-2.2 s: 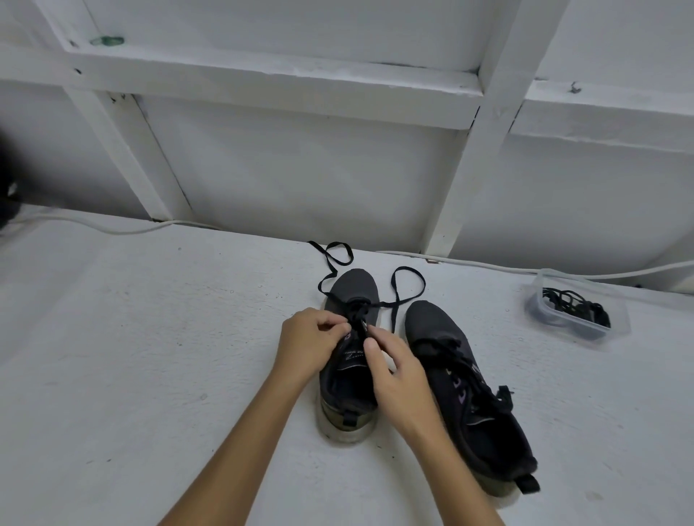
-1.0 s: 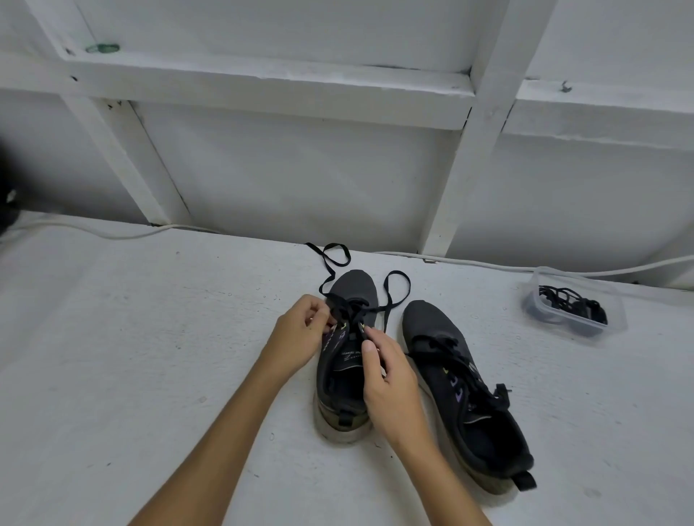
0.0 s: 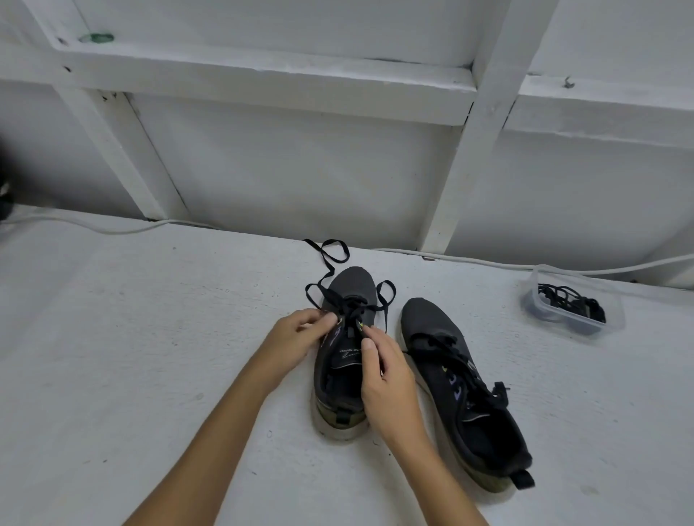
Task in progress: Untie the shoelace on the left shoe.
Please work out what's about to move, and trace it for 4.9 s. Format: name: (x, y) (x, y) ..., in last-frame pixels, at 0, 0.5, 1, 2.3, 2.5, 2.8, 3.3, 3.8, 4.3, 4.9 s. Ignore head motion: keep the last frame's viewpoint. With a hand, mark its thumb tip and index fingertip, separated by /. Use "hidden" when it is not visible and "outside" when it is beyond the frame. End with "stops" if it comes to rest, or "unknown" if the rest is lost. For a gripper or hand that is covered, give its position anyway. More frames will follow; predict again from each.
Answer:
black shoelace: (334, 297) (332, 297) (329, 288) (318, 271) (317, 272) (324, 276) (327, 276) (328, 281) (336, 289) (331, 288)
left hand: (333, 314)/(337, 321) (340, 322)/(343, 324) (330, 308)/(330, 307) (274, 302)/(278, 295) (287, 314)/(270, 296) (342, 330)/(347, 320) (336, 327)/(345, 318) (334, 327)/(347, 313) (331, 324)/(345, 320) (320, 327)/(329, 330)
right hand: (366, 342)/(358, 324) (365, 342)/(358, 325) (366, 343)/(357, 326) (364, 342)/(358, 324) (381, 328)/(361, 332) (357, 317)/(353, 320) (363, 315)/(365, 320) (382, 301)/(378, 306) (395, 291)/(394, 303) (387, 291)/(380, 304)

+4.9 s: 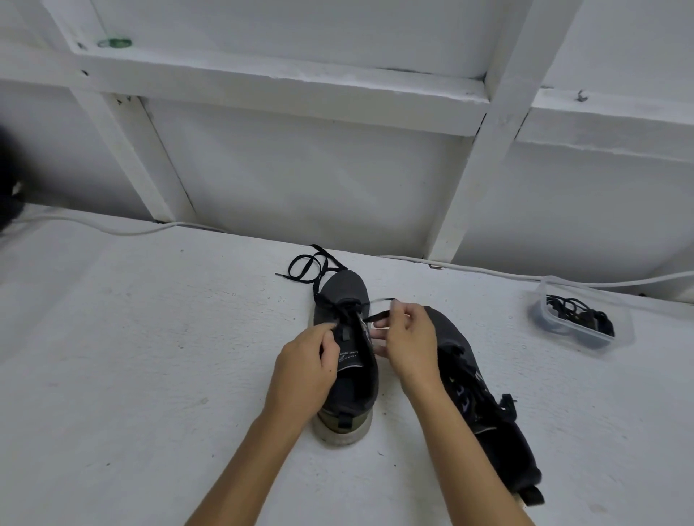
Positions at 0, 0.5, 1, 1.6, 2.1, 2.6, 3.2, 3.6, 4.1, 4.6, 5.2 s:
black shoelace: (338, 295) (340, 300) (343, 299) (349, 302) (354, 300) (345, 303) (351, 300) (349, 299) (345, 298) (333, 289) (333, 290)
left hand: (327, 334)/(335, 337) (329, 334)/(339, 318) (327, 335)/(337, 319) (327, 335)/(338, 320) (327, 334)/(339, 321) (322, 317)/(329, 333) (330, 296)/(330, 300) (321, 295)/(324, 298) (314, 291)/(318, 296) (308, 290)/(311, 291) (337, 305)/(335, 312)
right hand: (395, 300)/(387, 312) (394, 295)/(386, 309) (362, 310)/(361, 328) (390, 297)/(385, 309) (400, 297)/(393, 302) (356, 309)/(363, 313) (362, 331)/(363, 314) (367, 335)/(362, 321) (368, 335)/(365, 320) stops

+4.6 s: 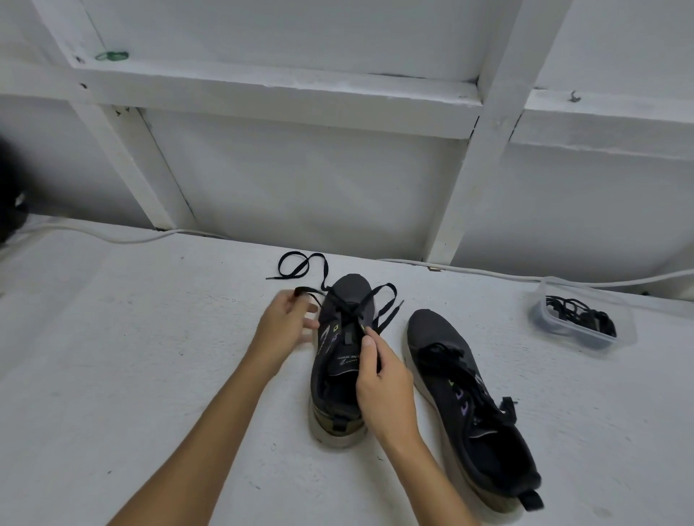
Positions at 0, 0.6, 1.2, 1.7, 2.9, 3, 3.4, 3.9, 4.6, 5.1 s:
black shoelace: (331, 294) (331, 295) (321, 293) (320, 291) (306, 281) (306, 280) (302, 279) stops
left hand: (307, 295)/(310, 296) (335, 310)/(334, 316) (300, 291)/(302, 294) (337, 310)/(334, 315) (326, 307)/(329, 318) (327, 306)/(328, 319) (324, 306)/(328, 319) (310, 302)/(318, 308) (346, 331)/(340, 314) (341, 329)/(343, 316)
right hand: (368, 340)/(364, 325) (371, 340)/(363, 325) (372, 340)/(360, 327) (373, 340)/(360, 326) (374, 339)/(351, 339) (368, 340)/(350, 336) (344, 314)/(342, 305) (347, 302)/(340, 307) (376, 290)/(377, 297) (372, 296)/(373, 299)

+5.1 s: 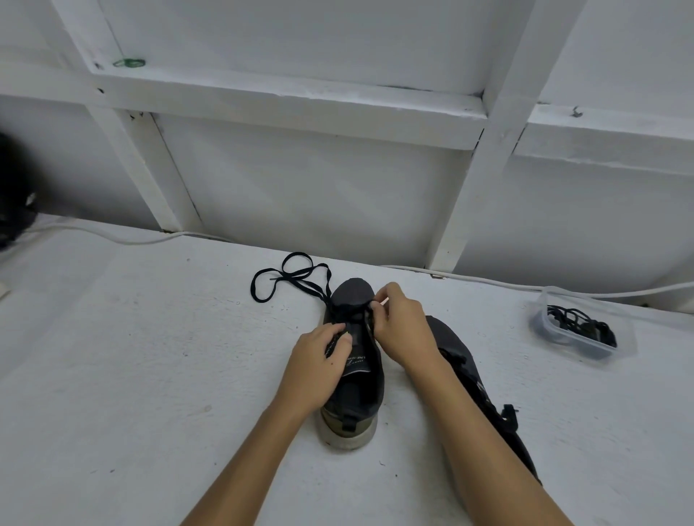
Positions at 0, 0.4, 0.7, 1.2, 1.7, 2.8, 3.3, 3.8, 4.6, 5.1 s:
black shoelace: (306, 281) (306, 281) (307, 282) (314, 287) (326, 294) (353, 309) (370, 301) (366, 306) (362, 307) (356, 304)
left hand: (345, 333)/(347, 321) (339, 331)/(344, 321) (338, 331)/(346, 321) (337, 331)/(346, 322) (335, 332)/(344, 322) (336, 330)/(346, 322) (339, 330)/(349, 324) (344, 318)/(344, 312) (335, 303)/(339, 304) (327, 289)/(330, 295)
right hand: (376, 302)/(377, 305) (383, 296)/(384, 305) (364, 318)/(367, 324) (374, 308)/(374, 318) (393, 287)/(391, 298) (381, 296)/(382, 312) (415, 288)/(408, 298) (366, 331)/(364, 322) (362, 336)/(366, 328) (368, 334)/(367, 327)

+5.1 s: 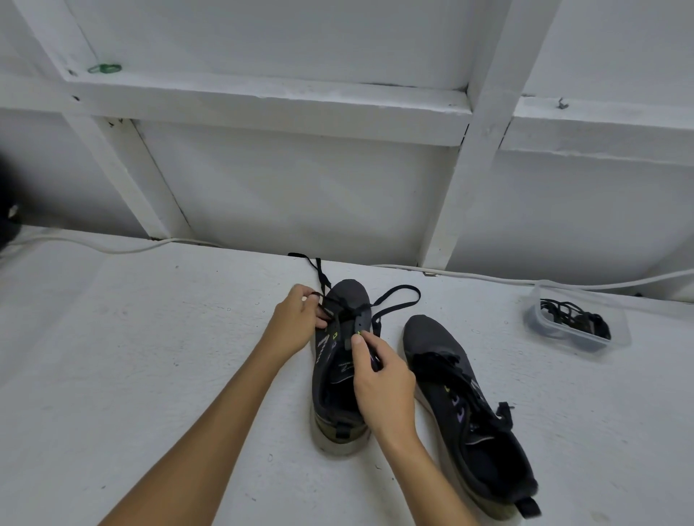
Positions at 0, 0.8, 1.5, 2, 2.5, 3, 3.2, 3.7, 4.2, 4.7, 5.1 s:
black shoelace: (347, 306) (324, 296) (331, 294) (329, 294) (325, 289) (324, 289) (322, 290) (319, 287) (320, 284) (317, 282) (311, 283)
left hand: (317, 293)/(320, 298) (284, 281)/(289, 287) (327, 315)/(331, 311) (318, 300)/(323, 299) (314, 297)/(314, 299) (326, 314)/(324, 316) (306, 302)/(307, 310) (325, 316)/(332, 312) (321, 313)/(326, 318) (301, 307)/(308, 307) (341, 321)/(331, 305)
right hand: (359, 337)/(359, 329) (362, 340)/(360, 334) (362, 340)/(359, 334) (363, 341)/(359, 335) (362, 342)/(358, 336) (362, 342)/(358, 337) (361, 342)/(357, 336) (345, 318)/(344, 317) (340, 313)/(336, 311) (353, 304)/(351, 303) (359, 309)/(357, 310)

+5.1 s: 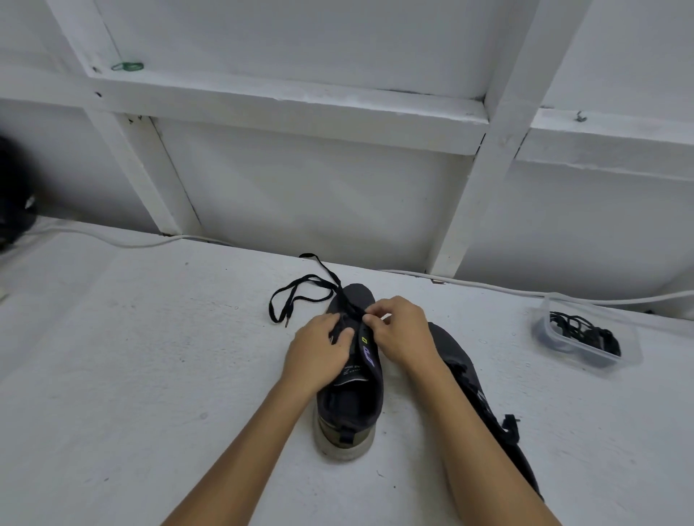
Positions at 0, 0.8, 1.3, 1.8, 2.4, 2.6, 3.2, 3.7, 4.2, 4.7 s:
black shoelace: (320, 285) (340, 282) (343, 281) (360, 277) (371, 272) (374, 271) (389, 274) stops
left hand: (348, 325)/(339, 309) (355, 332)/(340, 312) (354, 331)/(340, 311) (356, 333)/(339, 311) (355, 333)/(339, 311) (354, 332)/(339, 309) (349, 332)/(341, 311) (351, 332)/(341, 308) (351, 332)/(345, 308) (358, 319)/(360, 316)
right hand: (367, 314)/(364, 315) (384, 302)/(376, 310) (361, 320)/(365, 311) (427, 312)/(427, 315) (370, 306)/(372, 327) (443, 276)/(433, 284) (391, 291)/(386, 308) (414, 292)/(423, 285) (380, 315)/(373, 319) (382, 315)/(375, 318)

